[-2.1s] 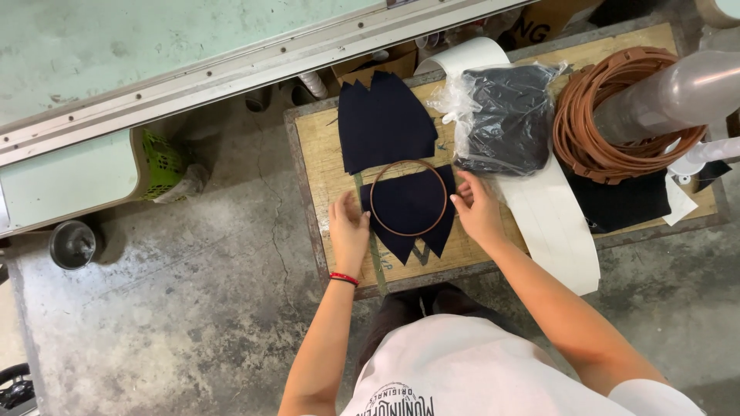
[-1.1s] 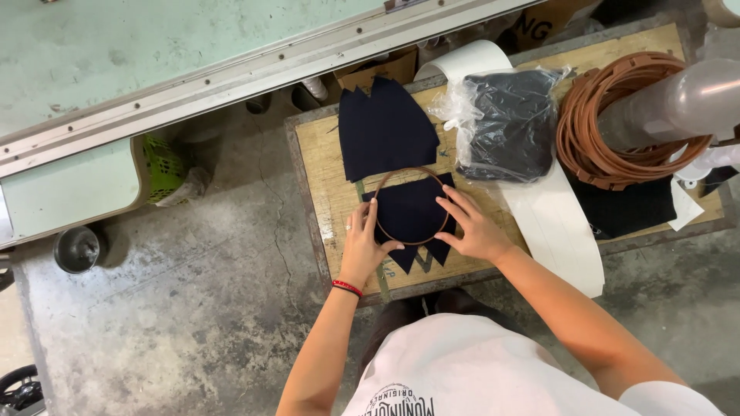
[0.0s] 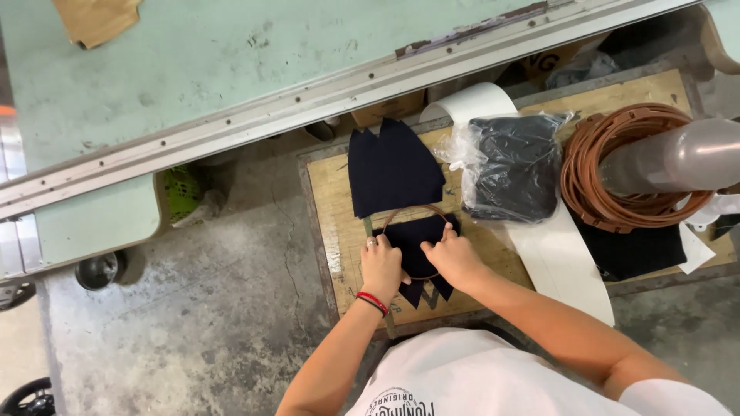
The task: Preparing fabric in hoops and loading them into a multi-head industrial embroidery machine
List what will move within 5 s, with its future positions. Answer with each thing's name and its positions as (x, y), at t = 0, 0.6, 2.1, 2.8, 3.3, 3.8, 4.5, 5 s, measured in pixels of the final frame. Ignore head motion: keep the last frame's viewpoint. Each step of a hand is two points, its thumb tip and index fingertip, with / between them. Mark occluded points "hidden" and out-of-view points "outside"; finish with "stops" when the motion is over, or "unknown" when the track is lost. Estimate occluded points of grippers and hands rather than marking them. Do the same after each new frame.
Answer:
navy notched fabric panel: (419, 252) (422, 255) (420, 270) outside outside hidden hidden hidden
brown embroidery hoop: (416, 242) (421, 243) (416, 257) outside outside hidden hidden hidden
navy notched fabric panel: (394, 170) (394, 170) (394, 170) (394, 170) (394, 170) (394, 170) (411, 208) (391, 168)
left hand: (407, 284)/(388, 254) (409, 286)/(391, 252) (383, 263)/(378, 254) outside outside outside (435, 242)/(417, 204) (388, 225)/(367, 189)
right hand: (444, 254)/(426, 246) (424, 209)/(436, 201) (416, 196)/(420, 200) unknown

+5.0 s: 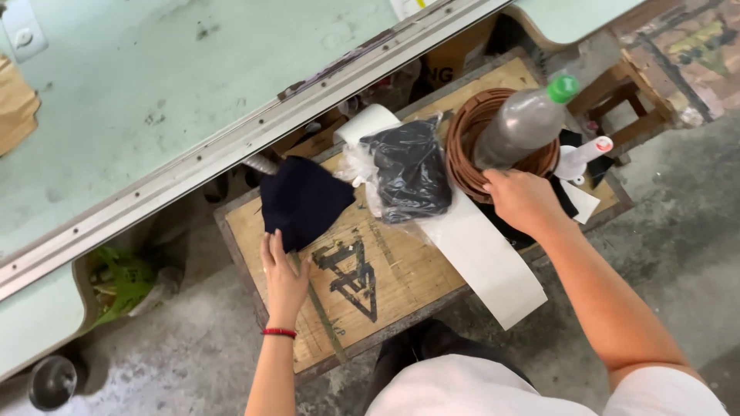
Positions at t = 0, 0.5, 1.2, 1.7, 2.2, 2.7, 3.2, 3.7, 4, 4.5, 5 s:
navy notched fabric panel: (306, 202) (307, 203) (307, 203) (307, 203) (307, 203) (307, 203) (312, 199) (337, 267) (335, 308) (345, 274) (346, 275)
brown outer hoop ring: hidden (539, 101) (350, 263) (347, 264) stops
brown inner hoop ring: hidden (529, 109) (348, 263) (345, 264) (343, 264) (428, 263) (453, 255) stops
left hand: (307, 257)/(275, 228) (292, 314)/(241, 293) (328, 304)/(310, 287) (328, 296)/(310, 289) (342, 302)/(303, 281) (308, 255)/(291, 241) (305, 234)/(290, 218) (346, 293)/(320, 284) (347, 325)/(297, 276) (311, 271)/(299, 261) (312, 284)/(288, 267)
right hand: (486, 187)/(487, 181) (497, 177)/(534, 201) (376, 266)/(385, 247) (371, 263)/(367, 236) (366, 253)/(360, 231) (459, 250)/(439, 225) (427, 251)/(423, 241) (347, 257)/(351, 237) (341, 317)/(328, 302) (373, 265)/(383, 258) (378, 272)/(387, 269)

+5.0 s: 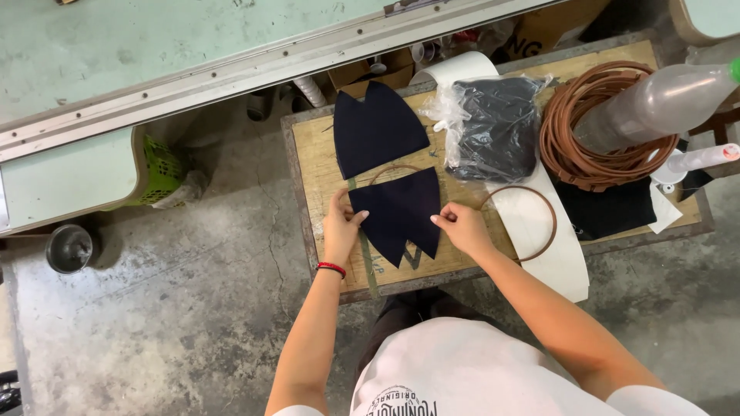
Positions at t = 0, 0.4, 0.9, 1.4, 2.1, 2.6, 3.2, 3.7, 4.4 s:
brown inner hoop ring: (517, 224) (517, 224) (513, 228) (401, 211) (401, 202) stops
left hand: (365, 213)/(344, 190) (369, 210)/(346, 192) (367, 211)/(348, 196) (362, 209)/(346, 196) (377, 220)/(365, 196) (394, 239)/(366, 192) (394, 244)/(367, 198) (389, 246)/(373, 211) (390, 229)/(357, 202)
right hand: (432, 219)/(440, 220) (439, 225)/(446, 228) (479, 258)/(490, 257) (414, 246)/(408, 246) (440, 223)/(429, 190) (424, 231)/(429, 194) (422, 234)/(429, 202) (428, 229)/(419, 204) (420, 206)/(440, 183)

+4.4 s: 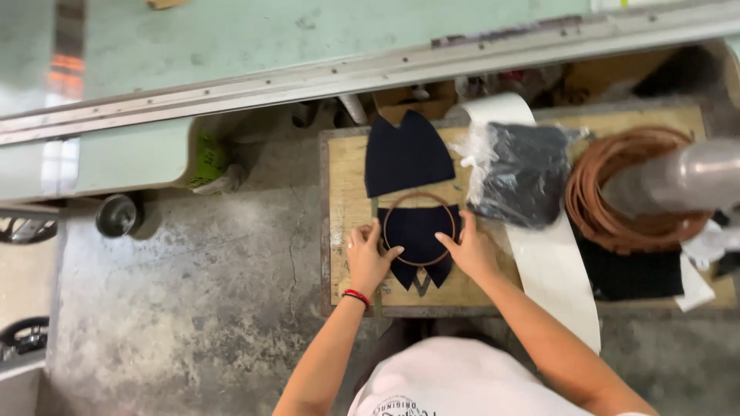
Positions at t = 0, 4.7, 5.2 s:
left hand: (404, 251)/(377, 220) outside unknown
right hand: (437, 234)/(460, 215) outside outside

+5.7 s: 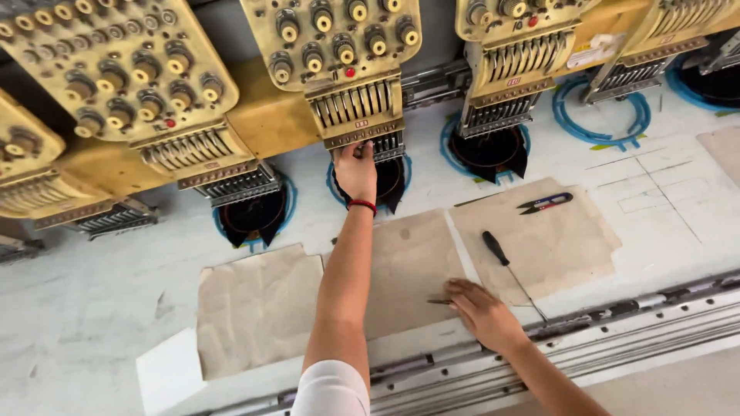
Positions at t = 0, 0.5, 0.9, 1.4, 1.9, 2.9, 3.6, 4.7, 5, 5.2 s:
red-handled thread snips: (449, 300) (447, 293) (442, 273) (404, 259) stops
pale embroidery thread: hidden (365, 169) (377, 216) (376, 218) (381, 208) (376, 162) (372, 171) (375, 160) stops
left hand: (368, 143)/(366, 148) (356, 161)/(360, 171) (383, 241)/(384, 242) (380, 240)/(383, 239) (375, 215)/(380, 219) (370, 166)/(375, 165) (361, 191)/(362, 197) (356, 190)/(358, 184) (368, 168)/(372, 165) (370, 166)/(373, 165)
right hand: (453, 308)/(445, 292) (451, 300)/(446, 287) (436, 280)/(438, 262) (394, 262)/(394, 257) (379, 221)/(377, 214) (378, 152)/(379, 157) (378, 154)/(379, 158) stops

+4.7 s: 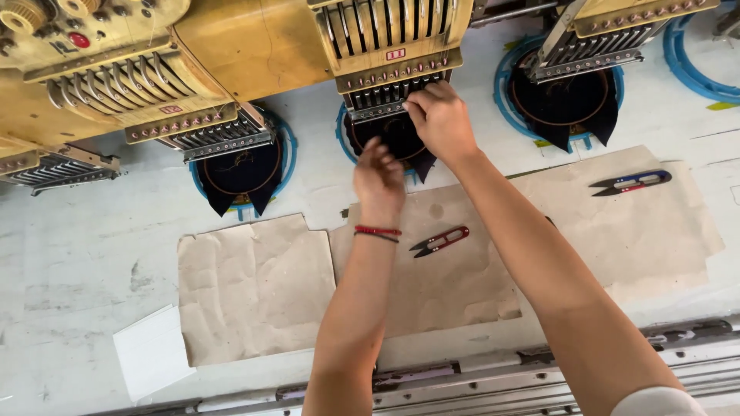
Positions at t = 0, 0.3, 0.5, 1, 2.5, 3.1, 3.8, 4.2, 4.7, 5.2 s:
pale embroidery thread: (404, 107) (401, 110) (399, 110) (394, 157) hidden hidden hidden hidden hidden hidden
left hand: (374, 148)/(377, 139) (391, 116)/(396, 112) (393, 112)/(397, 112) (390, 161)/(391, 168) (252, 160)/(235, 157) (246, 158)/(238, 157) (227, 160)/(224, 165) (237, 158)/(241, 160) (377, 214)/(398, 216) (389, 124)/(397, 112)
right hand: (409, 103)/(411, 104) (407, 102)/(409, 103) (402, 103)/(408, 103) (403, 149)/(396, 145) (402, 133)/(403, 136) (403, 133)/(402, 136) (402, 133)/(401, 136) (403, 134)/(403, 136) (403, 123)/(405, 125) (408, 121)/(407, 124)

